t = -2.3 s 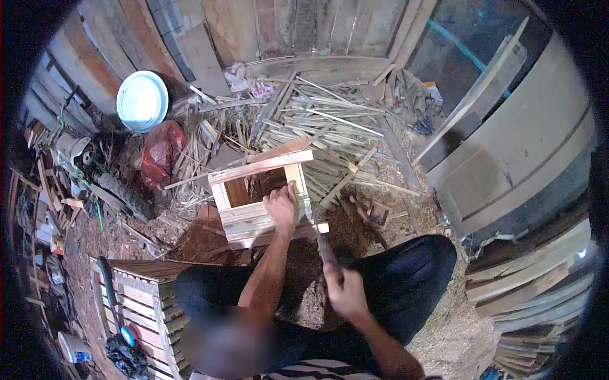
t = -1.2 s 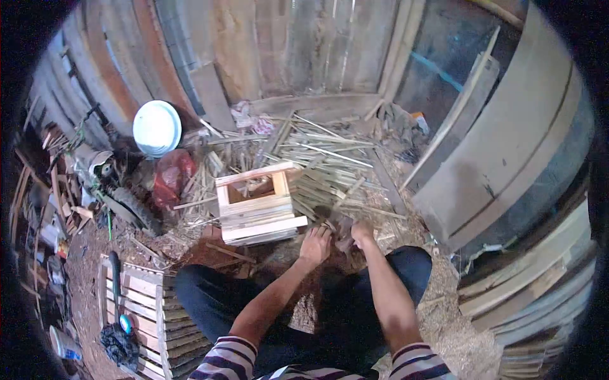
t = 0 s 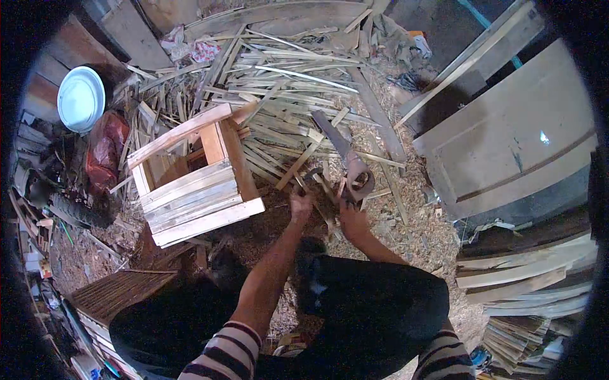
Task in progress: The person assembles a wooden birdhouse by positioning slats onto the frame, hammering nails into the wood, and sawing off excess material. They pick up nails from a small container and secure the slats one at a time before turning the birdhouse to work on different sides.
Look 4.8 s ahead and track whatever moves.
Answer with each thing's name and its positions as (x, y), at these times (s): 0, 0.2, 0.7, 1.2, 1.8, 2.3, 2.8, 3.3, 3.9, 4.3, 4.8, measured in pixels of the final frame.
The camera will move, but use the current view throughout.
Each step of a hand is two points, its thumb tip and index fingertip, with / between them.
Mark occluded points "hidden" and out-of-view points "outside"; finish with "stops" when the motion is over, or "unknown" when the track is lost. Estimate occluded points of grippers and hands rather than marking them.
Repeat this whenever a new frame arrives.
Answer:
wooden-handled hammer: (328, 192) (334, 198) (322, 147) (223, 157) (249, 153) (261, 158) (267, 152) (260, 134) (269, 136) (266, 140) (278, 143)
thin wooden slat: (310, 198) (313, 183) (250, 180) (146, 202) (187, 190) (196, 204) (195, 189) (184, 177) (191, 179) stops
left hand: (310, 188)/(306, 183) (320, 197)/(310, 182) (201, 140)/(172, 125) (122, 200)/(108, 198) (152, 205)/(145, 205) (152, 224)/(148, 226) (152, 209)/(147, 208) (138, 197)/(141, 196) (140, 199)/(143, 199) (148, 201)/(149, 195) (145, 208)/(148, 198)
right hand: (339, 213)/(344, 198) (343, 212)/(345, 200) (305, 180)/(318, 173) (200, 195)/(214, 169) (235, 180)/(251, 164) (256, 196)/(260, 168) (257, 183)/(267, 165) (236, 160)/(253, 148) (258, 157)/(262, 152) (253, 162)/(256, 151) (263, 162)/(268, 152)

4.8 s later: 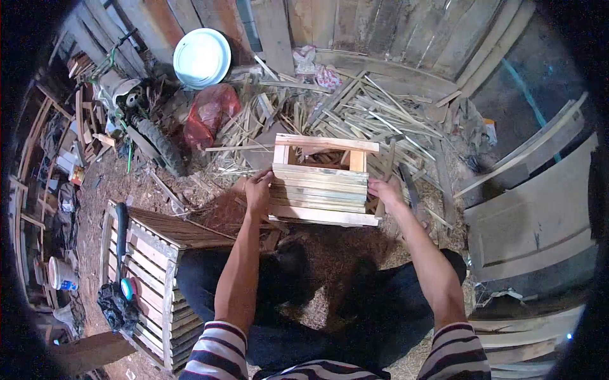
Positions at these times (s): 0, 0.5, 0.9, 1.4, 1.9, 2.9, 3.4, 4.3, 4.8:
wooden-handled hammer: (387, 175) (386, 176) (387, 174) (386, 173) (386, 173) (385, 175) (384, 175) (403, 167) (483, 201)
left hand: (272, 174)/(275, 169) (275, 175)/(272, 168) (275, 175)/(273, 170) (275, 176)/(273, 170) (275, 177)/(273, 172) (281, 166)/(282, 171) (282, 167)/(283, 173) (273, 154)/(267, 157) (424, 227)/(419, 227)
right hand: (373, 183)/(378, 179) (373, 184)/(378, 178) (372, 186)/(378, 178) (372, 186)/(376, 178) (371, 183)/(378, 177) (374, 185)/(379, 181) (372, 189)/(376, 180) (396, 164)/(393, 178) (475, 199)/(473, 200)

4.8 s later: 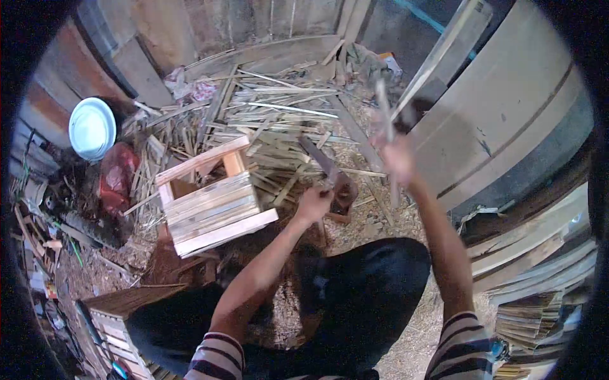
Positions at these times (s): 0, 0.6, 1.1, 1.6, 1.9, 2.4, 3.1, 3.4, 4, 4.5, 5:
wooden-handled hammer: (388, 138) (370, 196) (375, 162) (130, 168) (85, 281) (96, 299) (91, 303) (87, 300) (69, 269) (144, 199) (262, 175)
small wooden box of nails: (339, 209) (336, 203) (344, 175) (93, 214) (83, 311) (107, 326) stops
left hand: (334, 196)/(331, 197) (332, 208)/(326, 210) (332, 186)/(323, 184) (88, 244)/(86, 237) (83, 333)/(84, 332) (106, 344)/(108, 341) (102, 329)/(99, 324) (104, 327)/(101, 320) (77, 288)/(74, 281) (130, 218)/(140, 211) (172, 223)/(174, 222)
right hand: (376, 141)/(376, 143) (358, 185)/(367, 191) (368, 135)/(365, 142) (111, 190)/(124, 173) (84, 300)/(86, 284) (99, 313)/(98, 303) (96, 309)/(94, 305) (93, 308)/(90, 303) (69, 287)/(75, 282) (133, 218)/(136, 219) (246, 189)/(264, 184)

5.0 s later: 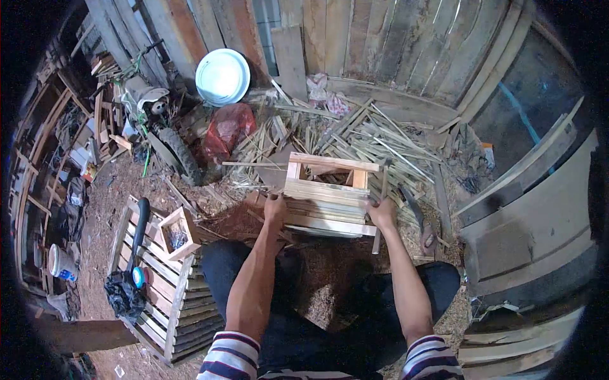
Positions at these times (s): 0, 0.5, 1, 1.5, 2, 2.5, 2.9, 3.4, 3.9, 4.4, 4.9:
wooden-handled hammer: (382, 199) (359, 197) (332, 211) stops
left hand: (280, 196)/(280, 195) (283, 205)/(278, 201) (286, 182)/(284, 183) (290, 180)/(286, 180) (280, 179)/(281, 181) (285, 180)/(285, 179) (290, 181)/(290, 180) (288, 182)/(288, 177) (289, 182)/(288, 179) (291, 189)/(291, 177) (292, 181)/(290, 179)
right hand: (366, 203)/(379, 206) (348, 194)/(357, 199) (327, 209)/(336, 212) (327, 213)/(335, 217) stops

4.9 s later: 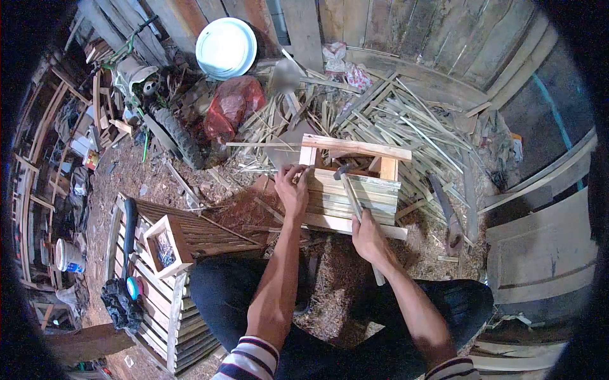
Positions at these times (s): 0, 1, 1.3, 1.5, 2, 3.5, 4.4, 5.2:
wooden-handled hammer: (359, 215) (359, 216) (359, 216) (359, 216) (358, 214) (335, 198) stops
right hand: (355, 217)/(362, 218) (355, 219)/(363, 218) (355, 219)/(361, 217) (355, 219)/(362, 218) (354, 217)/(362, 216) (332, 202)/(339, 199) (336, 208)/(343, 203) (336, 208)/(344, 202)

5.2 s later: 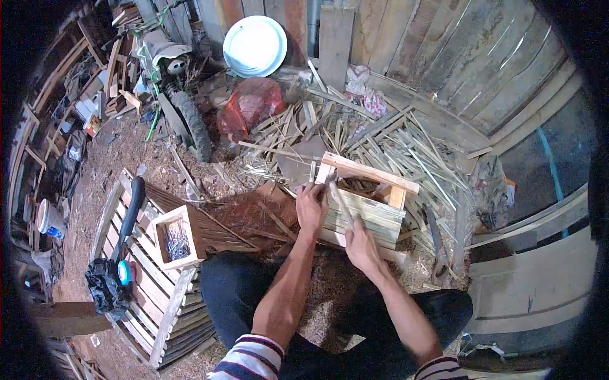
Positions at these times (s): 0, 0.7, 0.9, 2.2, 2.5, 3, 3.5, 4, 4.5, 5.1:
wooden-handled hammer: (349, 220) (350, 217) (350, 219) (359, 228) (358, 221) (351, 218) (351, 222) (350, 223) (351, 218) (348, 223)
right hand: (351, 227)/(357, 222) (349, 229)/(356, 221) (350, 227)/(357, 221) (357, 237)/(365, 233) (355, 227)/(363, 226) (348, 226)/(355, 227) stops

